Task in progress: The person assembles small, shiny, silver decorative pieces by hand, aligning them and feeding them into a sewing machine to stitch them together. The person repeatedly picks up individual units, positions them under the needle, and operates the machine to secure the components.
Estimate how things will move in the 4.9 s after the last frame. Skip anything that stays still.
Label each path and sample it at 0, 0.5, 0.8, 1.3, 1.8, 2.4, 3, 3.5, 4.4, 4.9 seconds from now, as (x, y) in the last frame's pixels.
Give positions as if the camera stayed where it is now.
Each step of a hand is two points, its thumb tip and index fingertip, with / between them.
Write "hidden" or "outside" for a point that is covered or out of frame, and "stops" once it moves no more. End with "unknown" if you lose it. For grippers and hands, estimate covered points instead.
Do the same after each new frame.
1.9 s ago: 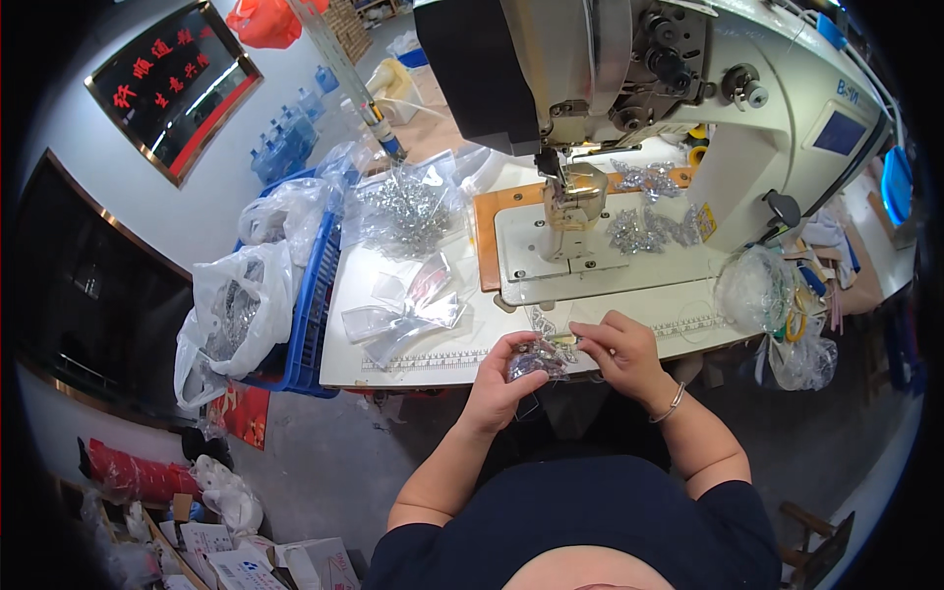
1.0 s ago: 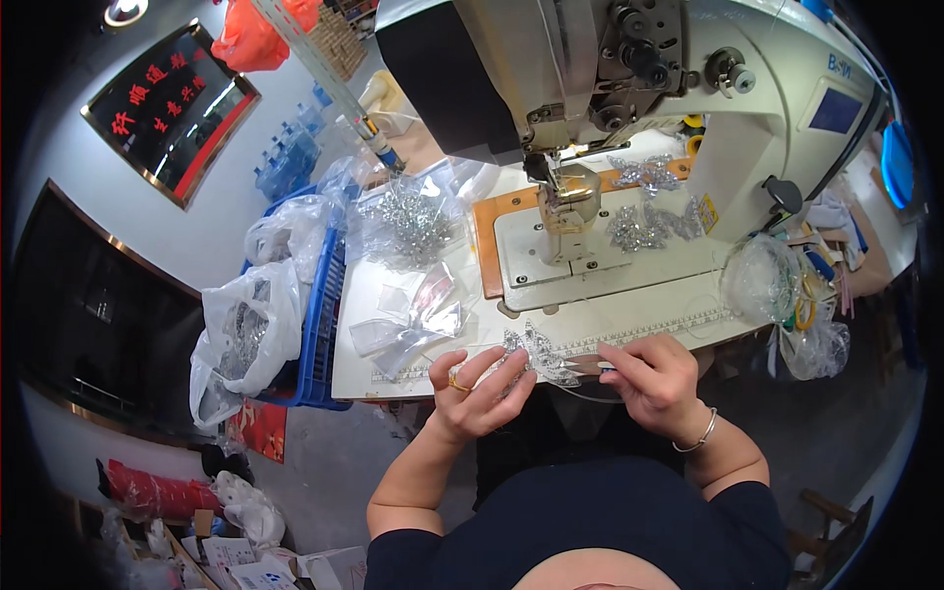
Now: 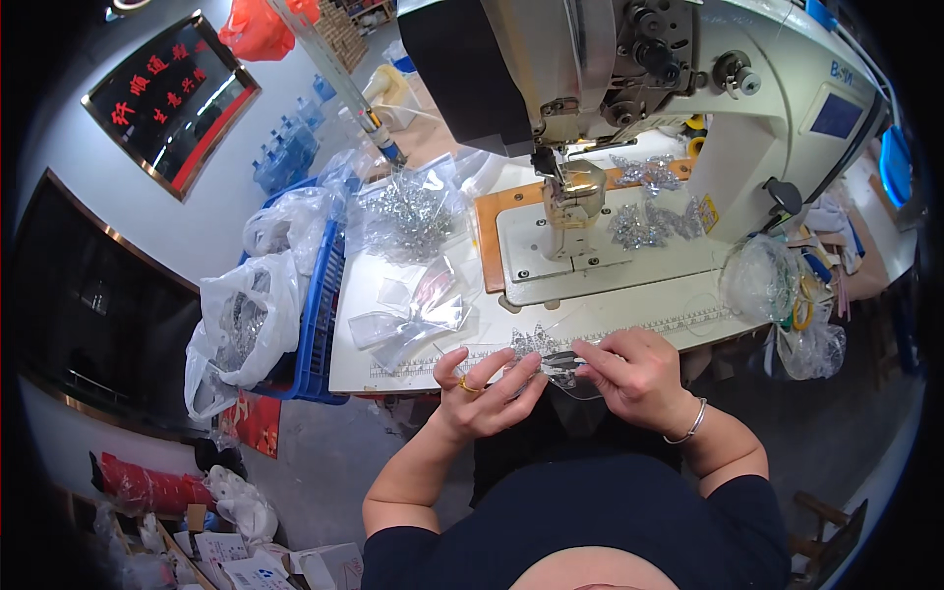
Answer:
silver rhinestone bow on clear strap: (537, 355) (541, 357) (542, 344) (546, 322) (539, 342) (534, 360) (515, 363) (446, 275) (407, 215) hidden
green and blue thread snips: (569, 360) (644, 285) (662, 284) stops
left hand: (530, 376)/(536, 383) (521, 373)/(530, 382) (503, 333)/(487, 338) (535, 333)/(535, 312) (537, 376)/(523, 322) (524, 375)/(522, 358) (503, 381)/(510, 388) (445, 287)/(444, 273) (428, 241)/(418, 215) (431, 296)/(426, 294)
right hand: (586, 371)/(583, 349) (635, 303)/(644, 277) (563, 348)/(557, 337) (566, 319)/(558, 311) (562, 302)/(543, 317) (559, 347)/(552, 346) (554, 385)/(558, 386) (607, 325)/(604, 307) (622, 328)/(625, 323) (620, 332)/(623, 326)

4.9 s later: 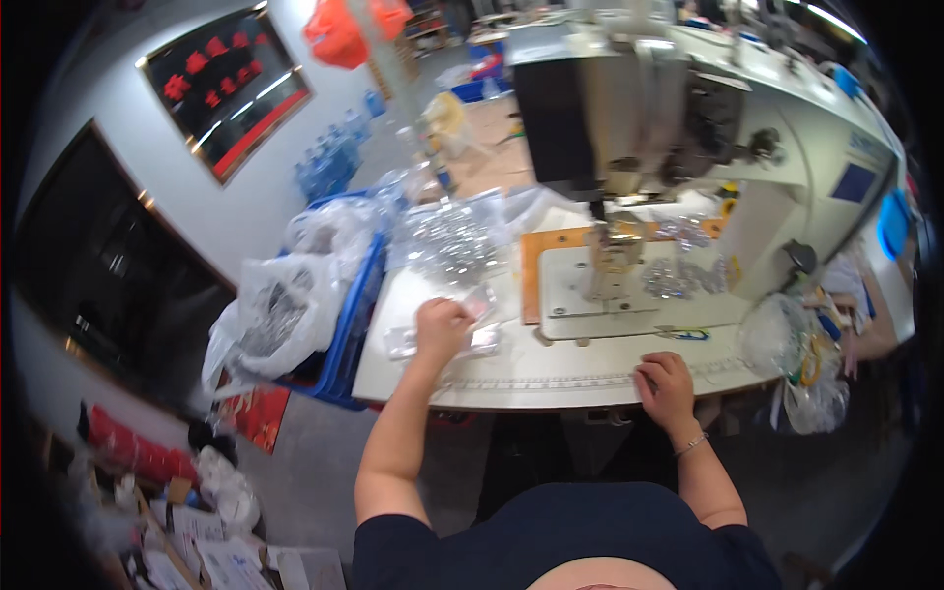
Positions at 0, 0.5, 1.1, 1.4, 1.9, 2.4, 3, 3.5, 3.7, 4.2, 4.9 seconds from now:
silver rhinestone bow: hidden (668, 280) (678, 281) (593, 403) (511, 375) (598, 374) (590, 377) (588, 381) (589, 382) stops
clear plastic strap piece: (472, 313) (557, 360) (563, 384) (561, 381) (558, 392) (577, 401) (597, 385) (591, 393) stops
left hand: (468, 321)/(464, 318) (608, 377)/(608, 349) (592, 428)/(609, 407) (595, 425)/(566, 374) (513, 379)/(514, 363) (594, 378)/(594, 367) (581, 375)/(589, 362) (576, 383)/(586, 363) (574, 389)/(586, 367) (573, 395)/(585, 373) (573, 399)/(587, 376)
right hand: (641, 374)/(645, 369) (666, 296)/(677, 281) (686, 292)/(685, 279) (615, 407)/(608, 396) (610, 438)/(606, 430) (584, 411)/(572, 413) (617, 391)/(624, 371) (616, 392)/(610, 371) (602, 401)/(603, 391) stops

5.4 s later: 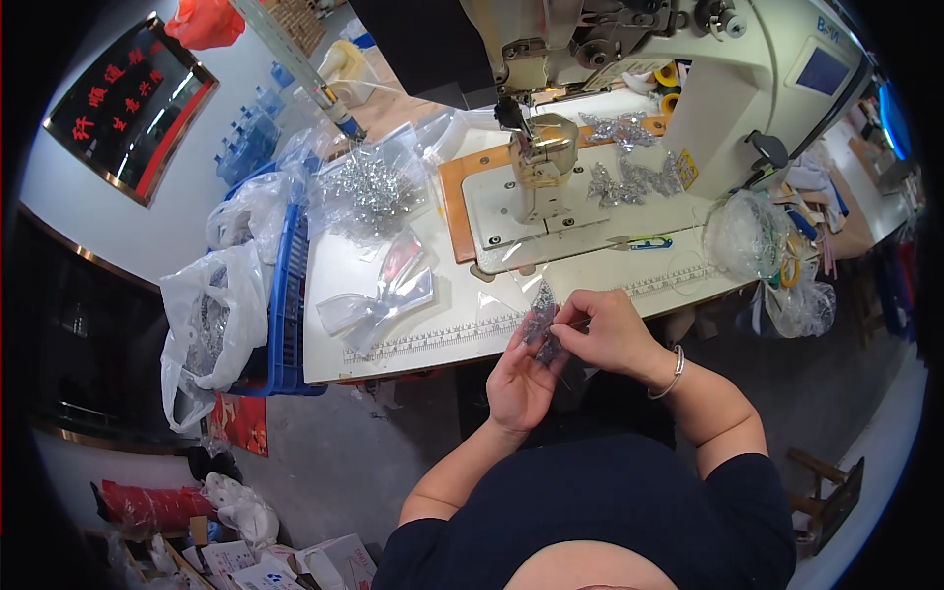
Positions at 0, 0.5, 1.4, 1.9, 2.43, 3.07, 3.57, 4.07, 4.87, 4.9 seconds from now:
silver rhinestone bow: (543, 324) (539, 324) (524, 316) (512, 282) (520, 285) (516, 287) (515, 288) (524, 292) (532, 271) (531, 266)
clear plastic strap piece: (541, 329) (535, 319) (510, 314) (502, 283) (512, 289) (509, 292) (509, 291) (519, 303) (532, 281) (531, 277)
left hand: (523, 343)/(537, 309) (536, 349)/(538, 311) (515, 325)/(507, 301) (508, 293)/(497, 265) (516, 298)/(502, 274) (511, 295)/(497, 274) (510, 296)/(499, 272) (515, 305)/(521, 280) (523, 299)/(526, 254) (519, 294)/(519, 252)
right hand: (562, 330)/(566, 324) (557, 329)/(562, 325) (572, 328)/(574, 294) (529, 349)/(546, 299) (545, 303)/(551, 293) (530, 303)/(543, 291) (526, 298)/(537, 285) (541, 298)/(553, 279) (552, 274)/(562, 245) (550, 272)/(560, 243)

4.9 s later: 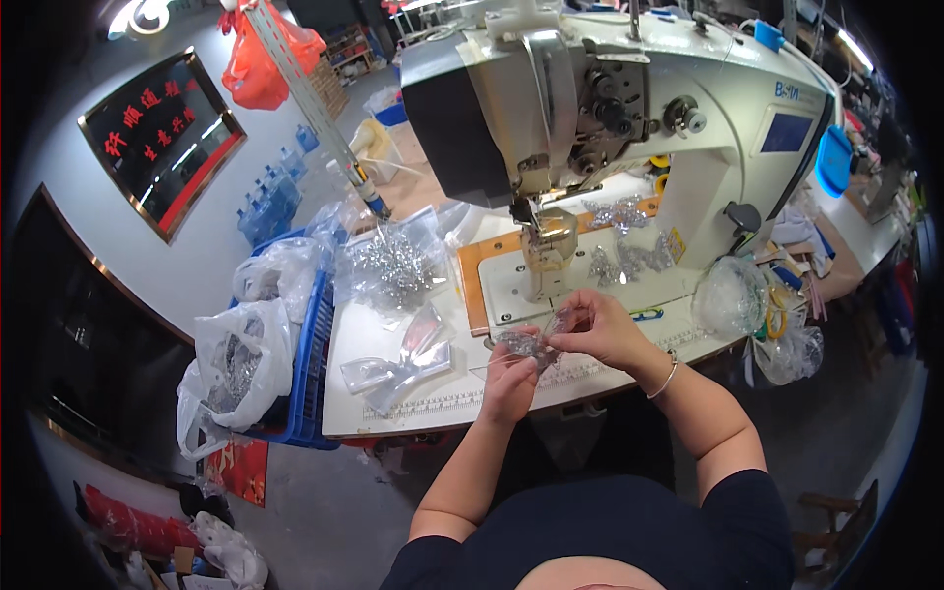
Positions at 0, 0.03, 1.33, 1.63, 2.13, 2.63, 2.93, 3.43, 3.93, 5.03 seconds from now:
silver rhinestone bow: (537, 341) (536, 337) (543, 252) (533, 307) (549, 391) (545, 391) (543, 391) (530, 375) (542, 375) (540, 244)
clear plastic strap piece: (537, 350) (536, 346) (543, 267) (535, 318) (550, 412) (549, 414) (547, 413) (528, 400) (539, 396) (540, 257)
left hand: (529, 364)/(532, 327) (526, 361)/(527, 325) (523, 248)/(520, 242) (503, 323)/(497, 301) (541, 396)/(542, 375) (536, 404)/(540, 386) (533, 403)/(535, 389) (526, 371)/(522, 372) (547, 367)/(542, 371) (526, 236)/(526, 234)
right hand: (555, 343)/(563, 319) (552, 341)/(561, 316) (564, 236)/(570, 239) (561, 292)/(567, 291) (557, 372)/(557, 369) (546, 378)/(559, 371) (550, 377)/(556, 369) (573, 341)/(553, 346) (556, 366)/(552, 363) (550, 229)/(557, 230)

